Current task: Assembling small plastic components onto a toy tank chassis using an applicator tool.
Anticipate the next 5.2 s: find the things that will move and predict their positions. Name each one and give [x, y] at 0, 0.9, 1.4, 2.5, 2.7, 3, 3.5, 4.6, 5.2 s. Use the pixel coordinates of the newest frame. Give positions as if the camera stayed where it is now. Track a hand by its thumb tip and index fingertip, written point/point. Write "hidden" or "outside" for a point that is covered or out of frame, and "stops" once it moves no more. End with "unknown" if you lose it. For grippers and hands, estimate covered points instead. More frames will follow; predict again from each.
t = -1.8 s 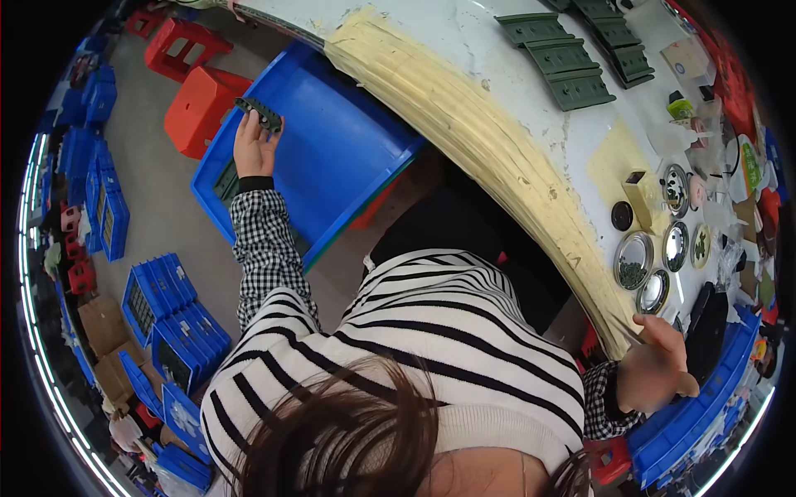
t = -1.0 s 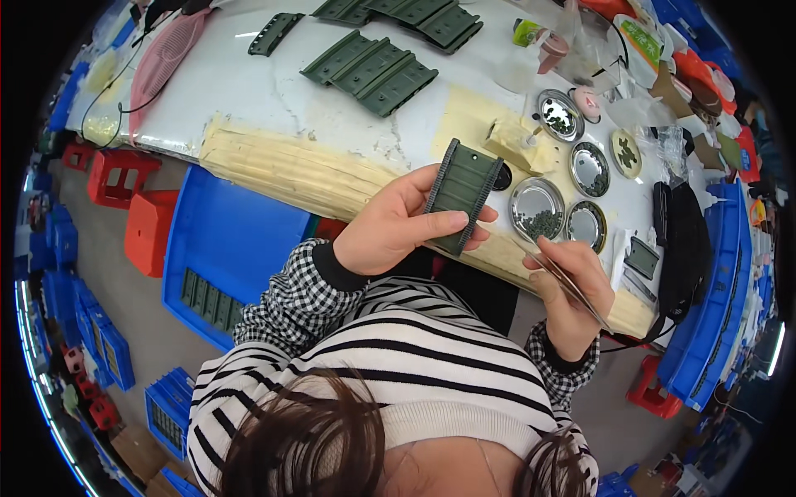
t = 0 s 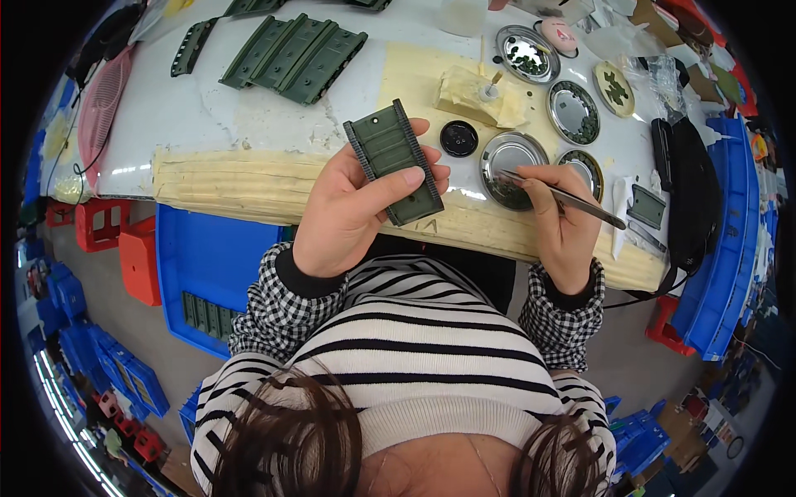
green toy tank chassis: [393, 163] [200, 180] [347, 208] [429, 220] [430, 220] [430, 215] [430, 220] [385, 215] [412, 205]
metal tweezers: [566, 198] [598, 215] [579, 222] [510, 284] [516, 289] [511, 288] [543, 338] [707, 420] [619, 403]
left hand: [413, 172]/[419, 127] [173, 153]/[193, 123] [356, 207]/[377, 221] [431, 191]/[438, 231] [431, 189]/[438, 229] [432, 189]/[442, 221] [443, 185]/[459, 221] [360, 185]/[374, 218] [373, 167]/[376, 211]
right hand: [525, 182]/[525, 172] [575, 195]/[551, 182] [581, 209]/[536, 202] [462, 286]/[459, 236] [463, 279]/[458, 236] [461, 275]/[453, 240] [511, 333]/[485, 267] [672, 389]/[675, 372] [628, 368]/[621, 379]

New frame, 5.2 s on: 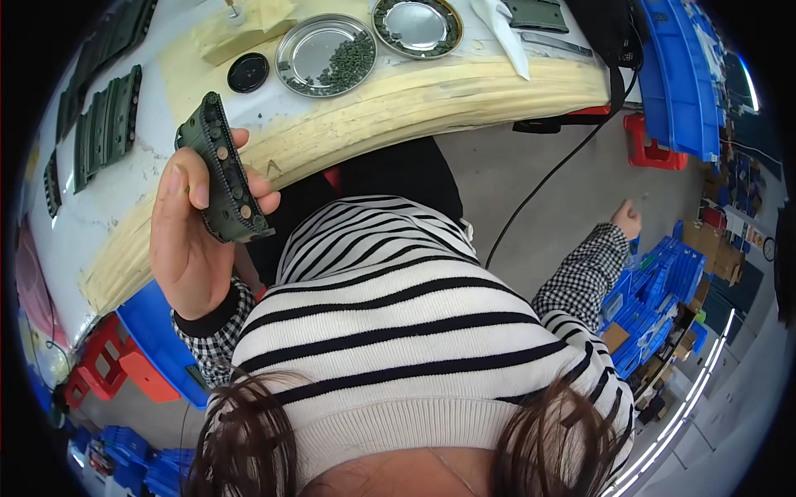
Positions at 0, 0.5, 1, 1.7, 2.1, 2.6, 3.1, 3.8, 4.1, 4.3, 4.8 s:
green toy tank chassis: [224, 170] [231, 168] [236, 168] [237, 172] [242, 165] [242, 162] [237, 164] [225, 164] [226, 166] [223, 167] [187, 171]
metal tweezers: [636, 236] [681, 157] [331, 158] [357, 170] [351, 170] [351, 167] [357, 153] [278, 68] [283, 79] [295, 61] [314, 26]
left hand: [163, 171]/[195, 202] [181, 165]/[217, 190] [211, 146]/[250, 176] [210, 141]/[251, 170] [215, 145]/[256, 171] [218, 141]/[258, 166] [217, 147]/[264, 166] [196, 140]/[239, 162] [194, 144]/[239, 162] [192, 149]/[238, 149] [188, 167]/[174, 122]
right hand: [626, 197]/[625, 211] [733, 192]/[639, 106] [295, 194]/[241, 150] [307, 206]/[244, 167] [303, 207]/[237, 167] [306, 206]/[238, 165] [296, 181]/[255, 154] [240, 73]/[234, 105] [244, 91]/[235, 114] [262, 56]/[244, 84] [266, 50]/[267, 54]

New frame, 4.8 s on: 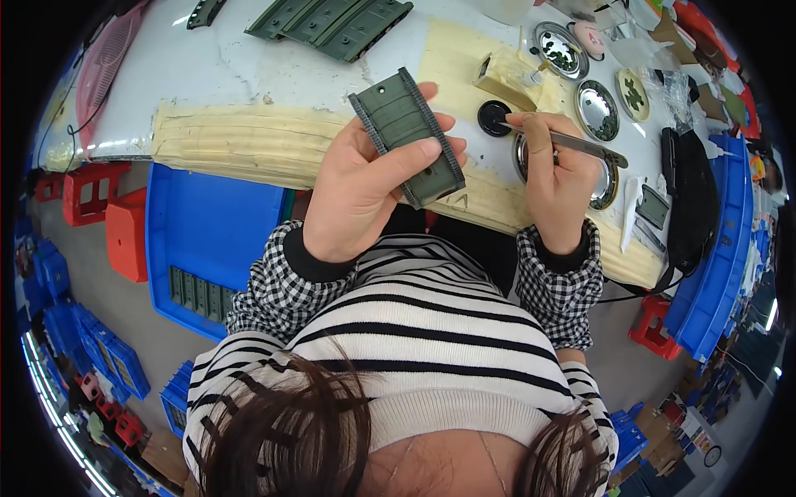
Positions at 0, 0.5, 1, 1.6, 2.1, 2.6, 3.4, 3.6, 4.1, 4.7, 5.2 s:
green toy tank chassis: [407, 138] [400, 125] [409, 132] [411, 134] [411, 137] [421, 139] [426, 141] stops
metal tweezers: [566, 140] [600, 210] [576, 206] [571, 207] [565, 220] [567, 237] [565, 256] stops
left hand: [429, 144]/[418, 88] [407, 109]/[410, 83] [416, 112]/[420, 91] [419, 114]/[424, 97] [417, 119]/[425, 102] [427, 121]/[433, 97] [428, 124]/[435, 96] [431, 125]/[438, 96] [426, 125]/[436, 97] stops
right hand: [527, 121]/[519, 120] [568, 176]/[541, 163] [530, 178]/[511, 164] [519, 179]/[507, 163] [511, 185]/[502, 169] [512, 206]/[511, 181] [507, 221]/[515, 188] [509, 218]/[516, 190] stops

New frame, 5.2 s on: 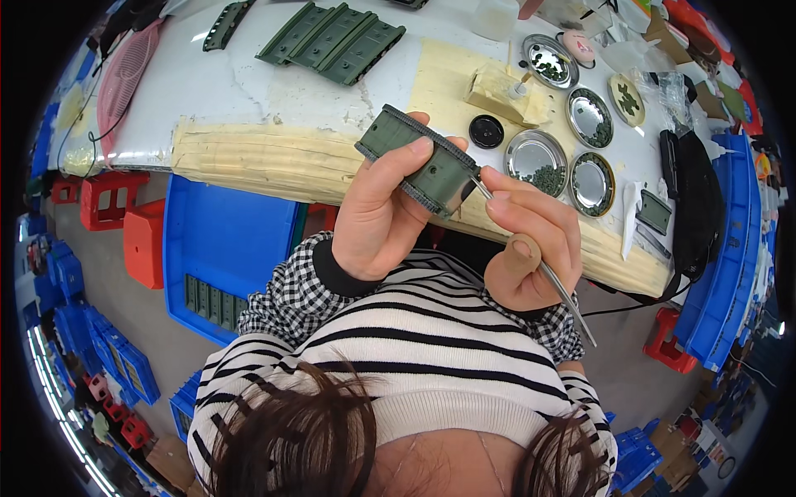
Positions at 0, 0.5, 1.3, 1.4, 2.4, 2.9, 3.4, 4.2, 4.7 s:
green toy tank chassis: [418, 159] [412, 152] [488, 215] [484, 215] [478, 224] [465, 202] [415, 145] [431, 140] [434, 140]
metal tweezers: [541, 260] [608, 198] [574, 231] [567, 232] [573, 211] [590, 192] [554, 151] [549, 228] [545, 236]
left hand: [411, 143]/[424, 116] [424, 150]/[431, 121] [471, 159]/[495, 194] [464, 157]/[486, 194] [461, 160]/[467, 208] [447, 163]/[477, 178] [410, 147]/[417, 88] [416, 134]/[419, 86] [417, 134]/[420, 85]
right hand: [493, 226]/[493, 201] [580, 173]/[576, 172] [516, 212]/[517, 191] [504, 217]/[510, 191] [535, 201]/[513, 191] [562, 172]/[533, 168] [521, 134]/[511, 132] [492, 203]/[480, 188] [487, 207]/[480, 187]

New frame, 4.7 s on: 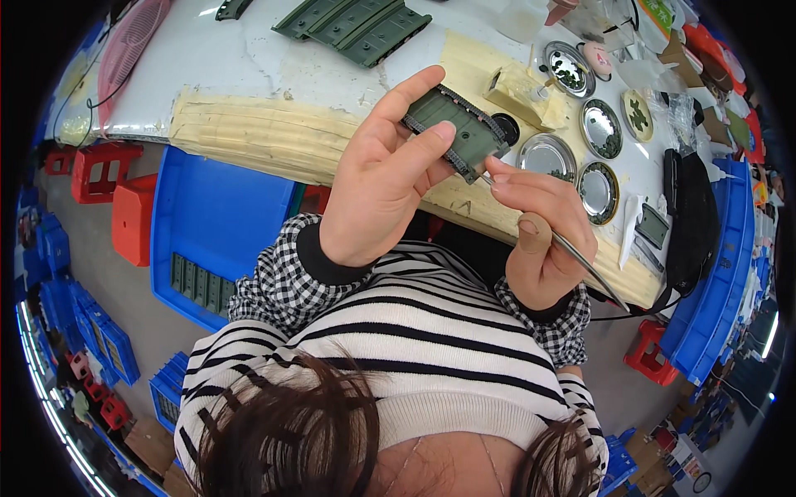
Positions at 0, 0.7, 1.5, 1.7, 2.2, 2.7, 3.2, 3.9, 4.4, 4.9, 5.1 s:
green toy tank chassis: [455, 132] [460, 133] [463, 146] [473, 179] [489, 187] [492, 230] [455, 169] [451, 169] [488, 186] [457, 168] [457, 168]
metal tweezers: [560, 240] [554, 258] [612, 248] [537, 216] [547, 218] [551, 235] [625, 139] [622, 127] [578, 267] [525, 265] [565, 232]
left hand: [441, 124]/[446, 76] [446, 129]/[452, 69] [442, 120]/[475, 95] [453, 143]/[490, 130] [448, 147]/[467, 200] [462, 274]/[501, 135] [467, 181]/[473, 142] [463, 175]/[463, 117] [491, 175]/[513, 185] [475, 182]/[485, 184] [462, 182]/[445, 88]
right hand: [504, 206]/[501, 185] [492, 223]/[499, 196] [579, 225]/[571, 185] [500, 203]/[515, 149] [506, 192]/[520, 159] [491, 226]/[503, 175] [611, 127]/[613, 120] [600, 122]/[603, 121] [531, 199]/[535, 176] [503, 196]/[510, 179] [529, 173]/[543, 157]

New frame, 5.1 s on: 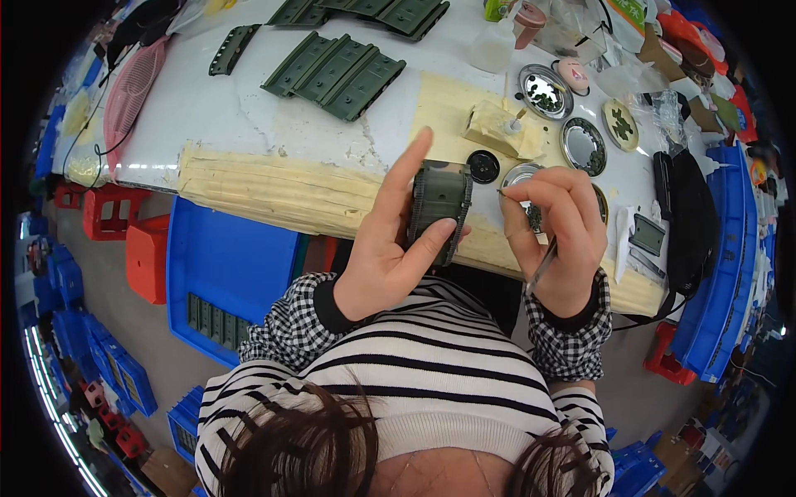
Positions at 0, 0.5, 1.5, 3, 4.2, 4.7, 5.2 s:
green toy tank chassis: [439, 211] [452, 227] [449, 226] [454, 224] [466, 227] [433, 212] [440, 239]
metal tweezers: [545, 261] [517, 263] [595, 225] [484, 315] [499, 284] [565, 141] [597, 216]
left hand: [445, 223]/[421, 136] [451, 239]/[453, 164] [458, 236]/[458, 168] [466, 222]/[461, 237] [458, 238]/[479, 168] [434, 194]/[446, 150] [428, 187]/[478, 165]
right hand: [507, 207]/[516, 193] [505, 210]/[505, 189] [577, 218]/[580, 209] [496, 257]/[484, 228] [489, 213]/[487, 185] [544, 135]/[539, 104] [557, 164]/[545, 147]

